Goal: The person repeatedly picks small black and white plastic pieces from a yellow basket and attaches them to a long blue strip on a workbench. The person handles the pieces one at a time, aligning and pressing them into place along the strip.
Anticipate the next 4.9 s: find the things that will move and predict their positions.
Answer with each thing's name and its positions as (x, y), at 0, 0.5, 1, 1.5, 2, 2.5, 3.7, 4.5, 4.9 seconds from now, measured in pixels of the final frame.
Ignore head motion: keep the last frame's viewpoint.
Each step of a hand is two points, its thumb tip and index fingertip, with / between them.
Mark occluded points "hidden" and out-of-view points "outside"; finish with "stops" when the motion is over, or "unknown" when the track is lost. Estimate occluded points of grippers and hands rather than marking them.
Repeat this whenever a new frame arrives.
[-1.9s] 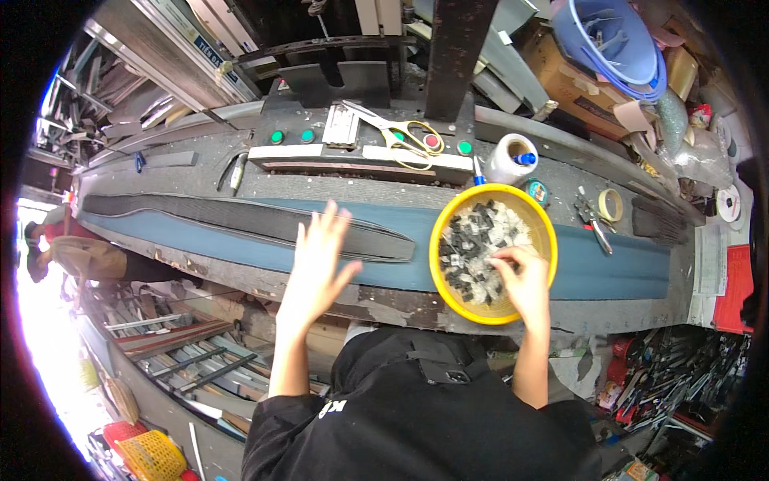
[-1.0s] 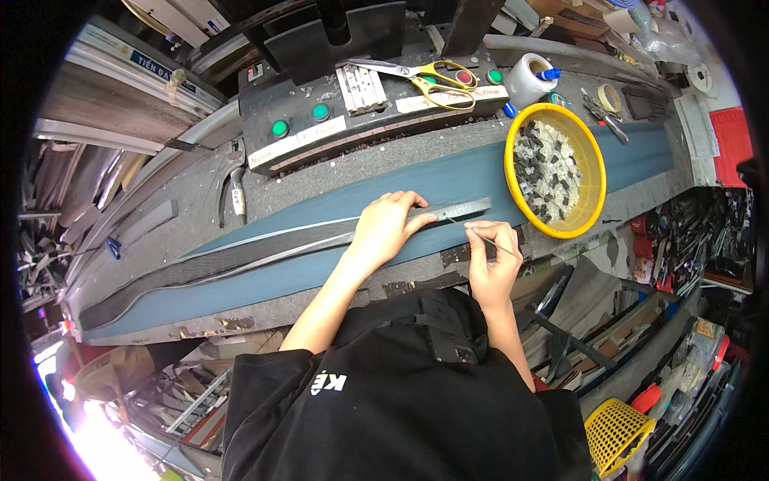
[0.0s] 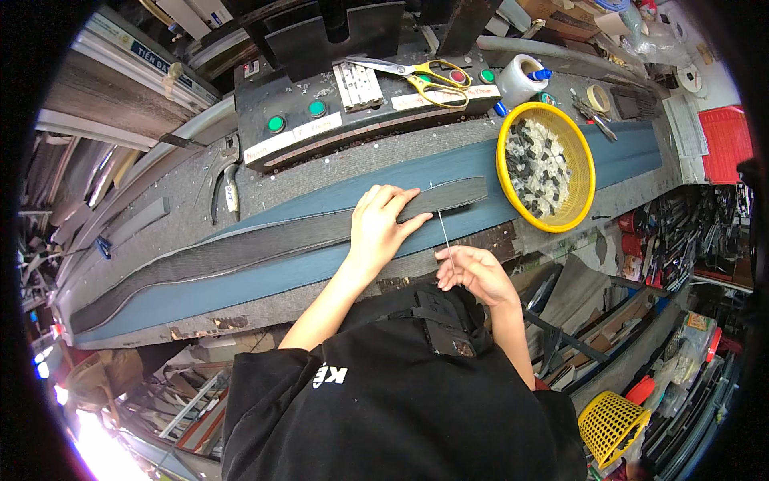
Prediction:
long metal needle: (441, 221) (427, 201) stops
thin grey cord: hidden hidden (191, 386) (216, 397) (272, 425) (401, 379) (394, 329) (542, 233) (563, 205)
left hand: (426, 219)/(414, 192) (283, 257)/(263, 250) (207, 378)/(193, 371) (236, 396)/(227, 387) (260, 427)/(259, 416) (311, 466)/(342, 453) (487, 331)/(486, 322) (536, 237)/(541, 229) (554, 204)/(559, 196)
right hand: (457, 249)/(442, 256) (476, 212)/(472, 234) (471, 210)/(473, 229) (465, 214)/(468, 231) (472, 212)/(467, 228) (489, 300)/(489, 300) (533, 263)/(506, 274) (552, 245)/(538, 245) (562, 210)/(554, 203)

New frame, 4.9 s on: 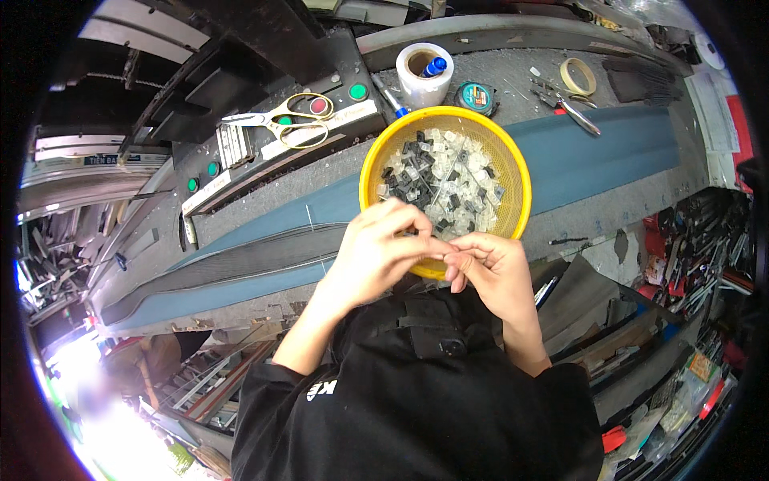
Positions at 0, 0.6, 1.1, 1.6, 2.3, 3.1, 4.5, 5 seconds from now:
thin grey cord: (447, 250) (458, 216) (442, 236) (363, 285) (332, 298) stops
small black plastic clip: hidden hidden (414, 164) (359, 255) (330, 287) (335, 289) stops
left hand: (429, 251)/(436, 242) (409, 168)/(409, 161) (416, 169)/(404, 164) (340, 253)/(364, 237) (318, 289)/(336, 268) (323, 294)/(337, 273) (333, 298)/(336, 280) (325, 300)/(333, 280)
right hand: (447, 256)/(439, 246) (472, 226)/(465, 221) (459, 255)/(464, 253) (365, 292)/(372, 303) (338, 306)/(340, 312) (342, 299)/(341, 298) (333, 307)/(337, 306) (337, 305)/(335, 303)

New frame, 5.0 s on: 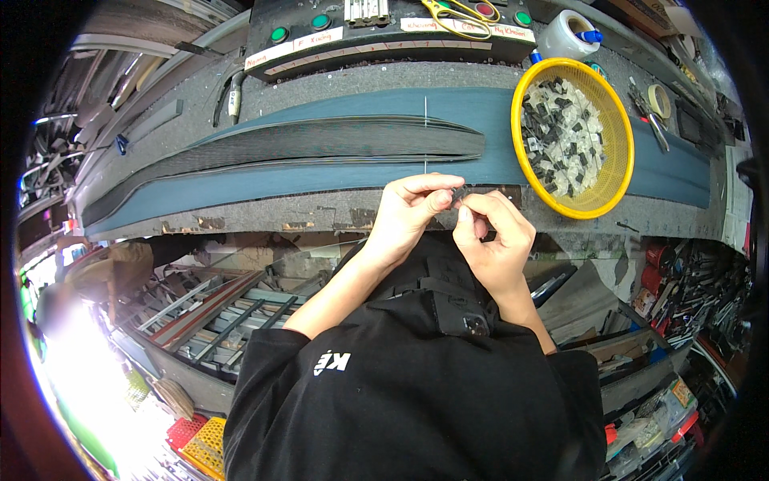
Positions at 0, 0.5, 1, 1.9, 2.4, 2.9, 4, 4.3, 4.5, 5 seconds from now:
long black pleated mesh strip: (282, 143) (282, 143) (282, 143) (282, 143) (282, 143) (282, 143) (267, 152) (256, 149) (259, 145) (272, 152)
long metal needle: (425, 138) (425, 138) (425, 138) (425, 138) (425, 138) (426, 143) (420, 88) (532, 103) (609, 128) (729, 207)
thin grey cord: (459, 202) (460, 201) (466, 192) (431, 199) (427, 208) (426, 203) (414, 165) (302, 251) (302, 251) (605, 126)
small black plastic clip: (459, 194) (462, 193) (467, 189) (425, 198) (423, 199) (422, 196) (421, 151) (421, 156) (421, 159) (420, 168)
left hand: (445, 200)/(456, 180) (453, 201)/(459, 184) (458, 198)/(461, 185) (426, 202)/(420, 200) (420, 204)/(420, 193) (422, 202)/(419, 189) (412, 149)/(411, 126) (417, 152)/(408, 136) (415, 143)/(410, 133) (389, 115)/(393, 113)
right hand: (459, 209)/(462, 205) (455, 212)/(460, 205) (472, 201)/(468, 194) (439, 200)/(444, 199) (431, 202)/(439, 202) (433, 200)/(437, 199) (427, 150)/(428, 152) (418, 133)/(424, 114) (398, 125)/(396, 116) (738, 260)/(738, 242)

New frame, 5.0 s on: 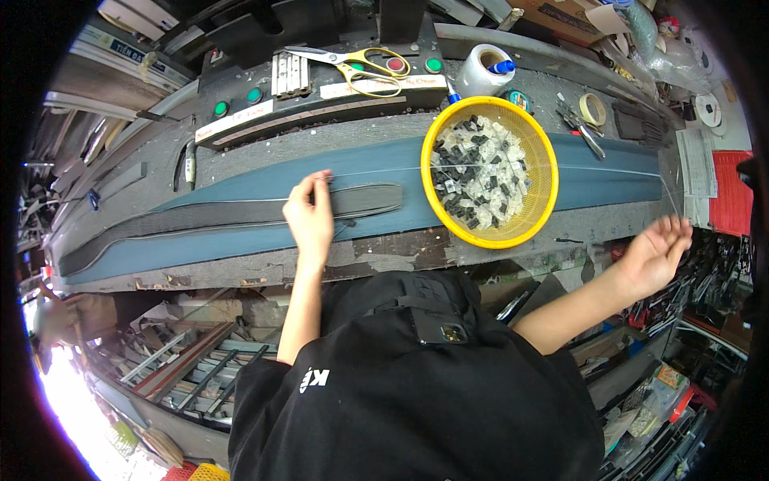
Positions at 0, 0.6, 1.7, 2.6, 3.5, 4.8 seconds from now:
long metal needle: (669, 198) (529, 133) (515, 187) hidden hidden hidden
thin grey cord: (493, 166) (399, 148) (354, 149) (354, 149) (305, 173) (302, 185)
small clear plastic clip: hidden hidden hidden (493, 183) (328, 175) (334, 186)
left hand: (320, 176)/(325, 173) (237, 187)/(220, 179) (329, 196)/(327, 176) (347, 222)/(354, 197) (311, 180)/(330, 167) (331, 198)/(346, 186)
right hand: (690, 247)/(686, 229) (531, 154)/(524, 151) (546, 179)/(542, 174) (492, 183)/(500, 179) (343, 164)/(335, 165) (333, 201)/(343, 199)

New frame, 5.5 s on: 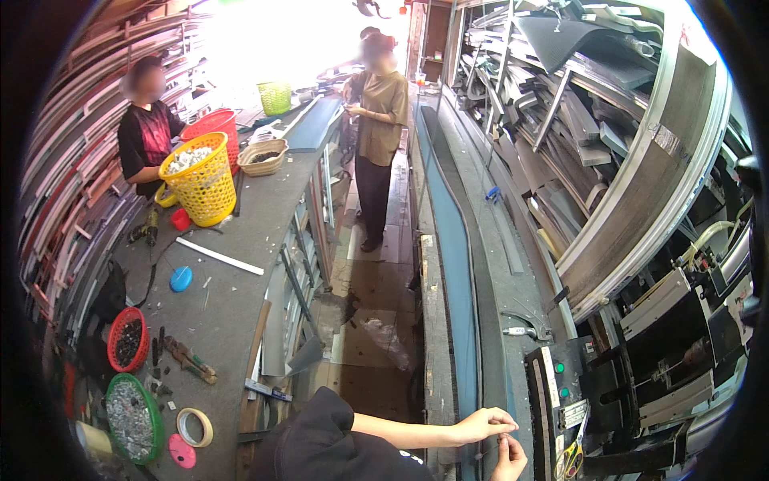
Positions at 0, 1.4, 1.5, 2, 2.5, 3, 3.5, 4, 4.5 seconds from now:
thin grey cord: (507, 430) (497, 441) (492, 445) (499, 444) (496, 442) (507, 451) (510, 448) stops
small clear plastic clip: (505, 434) hidden hidden (498, 445) (488, 448) (505, 453) (509, 449) stops
left hand: (511, 427)/(516, 429) (486, 455)/(485, 447) (483, 454)/(482, 447) (493, 447)/(488, 445) (482, 440)/(486, 446) (502, 450)/(501, 457) (504, 447)/(501, 454) (504, 440)/(507, 435) (499, 452)/(503, 445)
right hand: (505, 439)/(502, 435) (501, 445)/(493, 447) (487, 449)/(479, 453) (501, 447)/(495, 448) (489, 457)/(490, 452) (502, 460)/(507, 456) (506, 455)/(510, 453) (515, 458)/(514, 461) (506, 456)/(511, 450)

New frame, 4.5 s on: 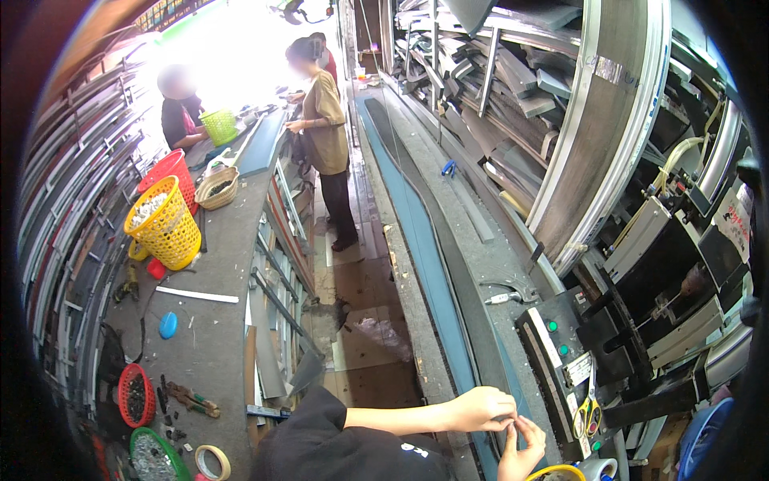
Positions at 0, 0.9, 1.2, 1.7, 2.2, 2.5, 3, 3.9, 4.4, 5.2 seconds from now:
thin grey cord: (515, 417) (504, 432) (508, 441) (514, 433) (509, 434) (505, 433) (499, 433) (490, 439) (485, 444) (492, 440)
left hand: (506, 426)/(508, 417) (493, 443)/(502, 433) (496, 450)/(506, 449) (504, 442)/(513, 439) (489, 441)/(504, 439) (496, 438)/(493, 441) (486, 438)/(491, 441) (485, 435)/(481, 430) (482, 448)/(477, 442) (489, 437)/(491, 443)
right hand: (513, 429)/(518, 422) (500, 436)/(496, 441) (501, 446)/(497, 446) (514, 439)/(506, 436) (512, 440)/(508, 447) (507, 437)/(507, 440) (497, 444)/(492, 445) (492, 452)/(494, 450) (487, 453)/(489, 443) (491, 447)/(494, 441)

